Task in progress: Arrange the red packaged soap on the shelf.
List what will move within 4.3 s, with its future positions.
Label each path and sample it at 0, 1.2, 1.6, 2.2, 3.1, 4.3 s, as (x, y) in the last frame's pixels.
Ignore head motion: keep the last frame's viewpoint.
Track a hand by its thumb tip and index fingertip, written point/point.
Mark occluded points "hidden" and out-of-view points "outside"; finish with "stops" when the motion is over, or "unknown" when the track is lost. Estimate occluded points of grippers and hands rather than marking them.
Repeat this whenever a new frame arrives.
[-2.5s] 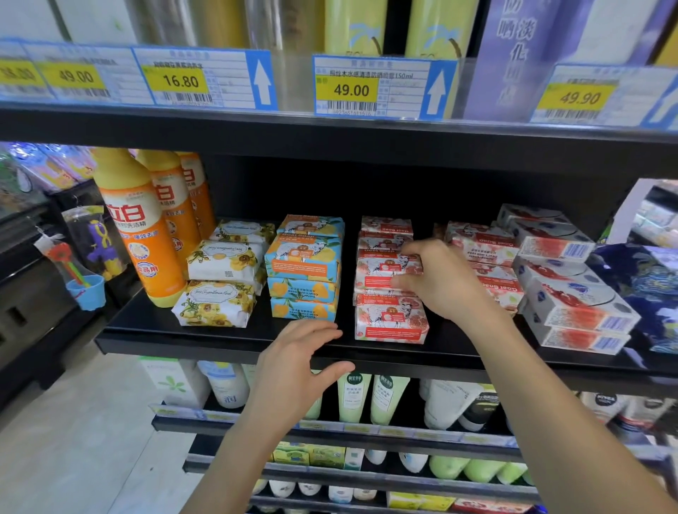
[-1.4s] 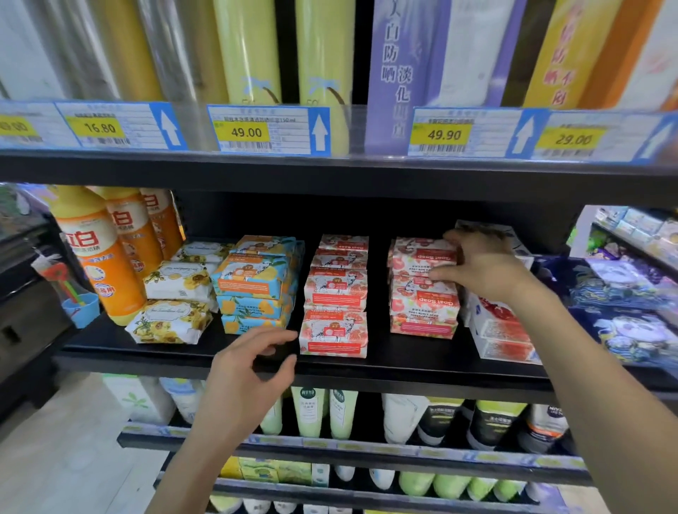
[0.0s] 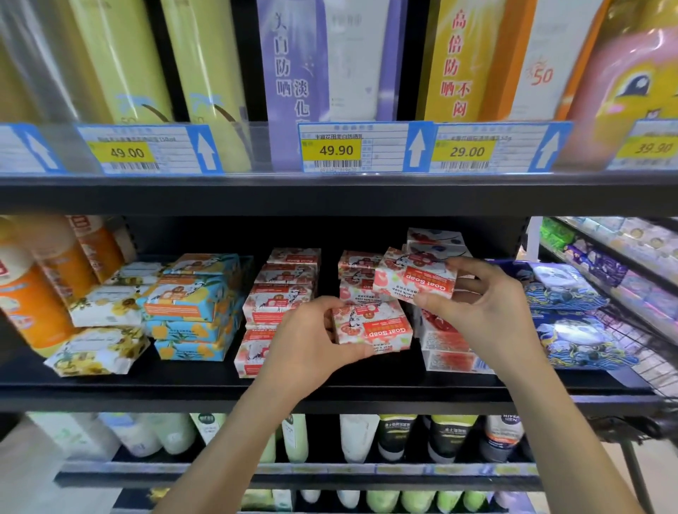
red and white Goat Soap box: (415, 278) (274, 330) stops
red and white Goat Soap box: (372, 325) (195, 380) (232, 358) (290, 252) (284, 254) (284, 254)
red and white Goat Soap box: (359, 285) (359, 285) (359, 285) (359, 285) (358, 291) (266, 281)
left hand: (374, 349)/(345, 300) (186, 422)/(174, 355) (219, 399)/(208, 327) (237, 403)/(235, 370) stops
right hand: (417, 296)/(443, 257) (270, 349)/(287, 297) (243, 398)/(252, 315) (289, 265)/(309, 233) (364, 305)/(370, 263) (269, 301)/(278, 252)

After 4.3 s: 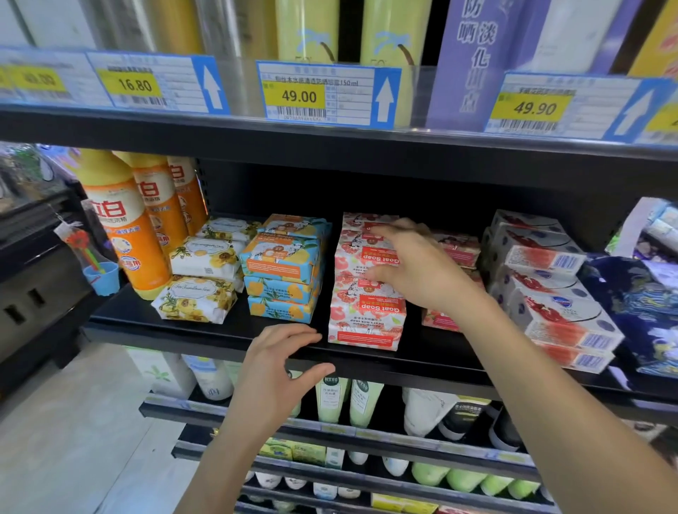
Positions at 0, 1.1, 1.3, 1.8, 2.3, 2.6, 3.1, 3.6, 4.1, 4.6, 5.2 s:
pink rose Goat Soap box: (439, 319) (451, 313) (455, 315) (506, 317) outside outside outside outside outside outside (648, 420)
left hand: (332, 367)/(323, 334) (332, 367)/(323, 335) (335, 366)/(324, 334) (338, 359)/(344, 341) (523, 345)/(475, 315) (521, 353)/(504, 334) (527, 369)/(503, 330) (524, 360)/(527, 367) (518, 367)/(504, 345) (506, 353)/(515, 359) (507, 375)/(500, 348)
right hand: (365, 270)/(373, 222) (434, 331)/(466, 295) (443, 336)/(467, 305) (464, 341)/(496, 289) (541, 382)/(582, 315) (549, 390)/(586, 309) (603, 384)/(579, 338) (576, 395)/(578, 339) (591, 368)/(546, 353) (575, 397)/(559, 341) (583, 389)/(542, 354)

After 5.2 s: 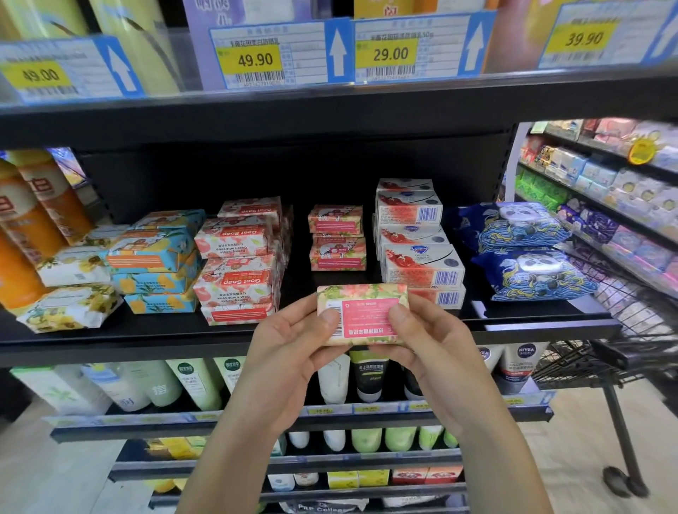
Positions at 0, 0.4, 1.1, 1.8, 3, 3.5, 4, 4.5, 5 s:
pink rose Goat Soap box: (362, 314) (371, 317) (364, 315) (360, 317) (246, 254) (225, 254) (228, 260) stops
pink rose Goat Soap box: (336, 219) (336, 219) (336, 219) (336, 219) (336, 219) (336, 219) (336, 219) (328, 220) (320, 212)
left hand: (334, 316)/(344, 296) (341, 310)/(343, 283) (337, 309)/(354, 310) (325, 302)/(342, 302) (222, 332)/(200, 298) (225, 343)/(209, 320) (227, 344)/(207, 318) (229, 351)/(206, 317) (230, 351)/(209, 318)
right hand: (393, 314)/(380, 295) (392, 319)/(390, 296) (396, 310)/(393, 286) (376, 334)/(383, 292) (236, 283)/(248, 221) (218, 274)/(234, 225) (309, 230)/(321, 195) (335, 237)/(338, 211) (320, 235)/(324, 189)

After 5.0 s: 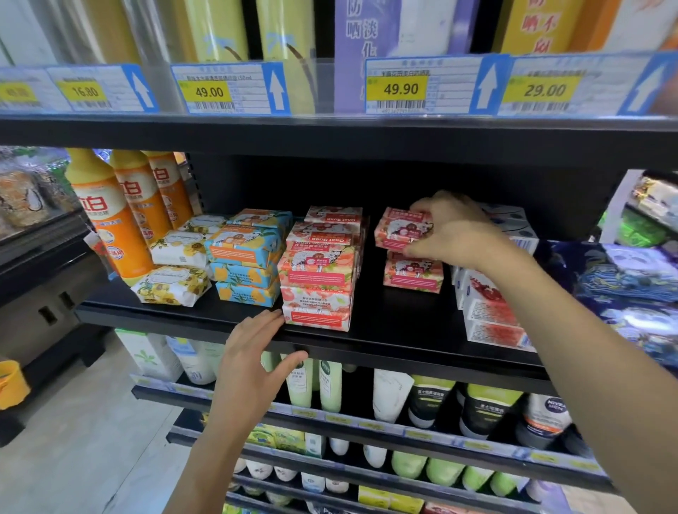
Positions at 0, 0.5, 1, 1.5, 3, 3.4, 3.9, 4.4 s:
pink rose Goat Soap box: (405, 230) (428, 320) (426, 340) (437, 350) (450, 366) (441, 360) (456, 369) (461, 373)
left hand: (303, 352)/(285, 316) (372, 341)/(371, 319) (393, 336)/(393, 320) (400, 344)/(399, 321) (399, 333)/(423, 348) (403, 348)/(409, 334) (415, 356)/(413, 331) (406, 347)/(417, 348)
right hand: (404, 253)/(411, 207) (424, 355)/(422, 287) (447, 353)/(456, 299) (462, 353)/(458, 326) (457, 379)/(458, 323) (444, 367)/(458, 318) (460, 361)/(451, 336) (456, 383)/(460, 333)

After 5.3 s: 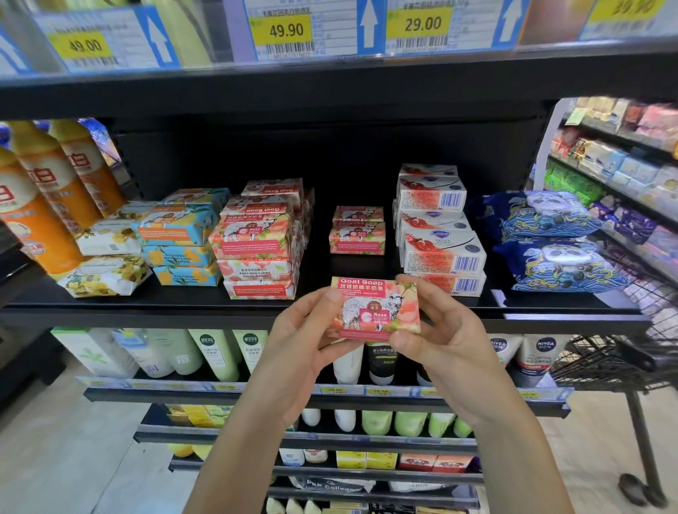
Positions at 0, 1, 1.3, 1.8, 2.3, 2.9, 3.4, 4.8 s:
pink rose Goat Soap box: (375, 308) (405, 248) (436, 202) stops
pink rose Goat Soap box: (357, 238) (357, 238) (357, 238) (357, 238) (357, 238) (350, 237) (347, 240) (374, 294)
left hand: (338, 296)/(355, 291) (380, 305)/(370, 265) (376, 322)/(362, 272) (375, 322)/(363, 272) (375, 319)/(362, 270) (375, 335)/(359, 293) (378, 339)/(361, 294) (342, 298)/(354, 286)
right hand: (387, 340)/(393, 283) (393, 284)/(400, 217) (427, 227)/(430, 179) (433, 229)/(431, 180) (383, 222)/(380, 182) (355, 250)/(354, 217) (350, 256)/(353, 219) (396, 291)/(386, 279)

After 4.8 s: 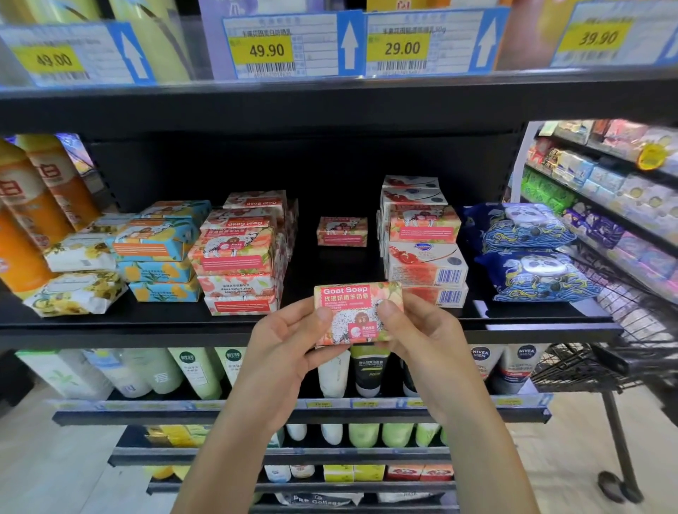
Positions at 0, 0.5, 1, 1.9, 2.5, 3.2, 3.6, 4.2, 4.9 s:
pink rose Goat Soap box: (358, 313) (360, 313) (354, 311) (357, 313) (369, 316) (367, 314) (372, 316) (376, 315) (381, 301)
left hand: (326, 315)/(338, 300) (313, 302)/(344, 308) (317, 309)/(334, 302) (328, 313)/(343, 304) (343, 321)/(340, 290) (335, 306)/(353, 310) (341, 314)/(342, 299) (340, 307)/(358, 302) (355, 306)/(363, 286)
right hand: (380, 306)/(370, 293) (381, 327)/(384, 287) (380, 311)/(379, 292) (373, 337)/(385, 276) (389, 313)/(386, 296) (385, 329)/(388, 289) (398, 307)/(380, 305) (393, 339)/(398, 290) (370, 333)/(377, 265)

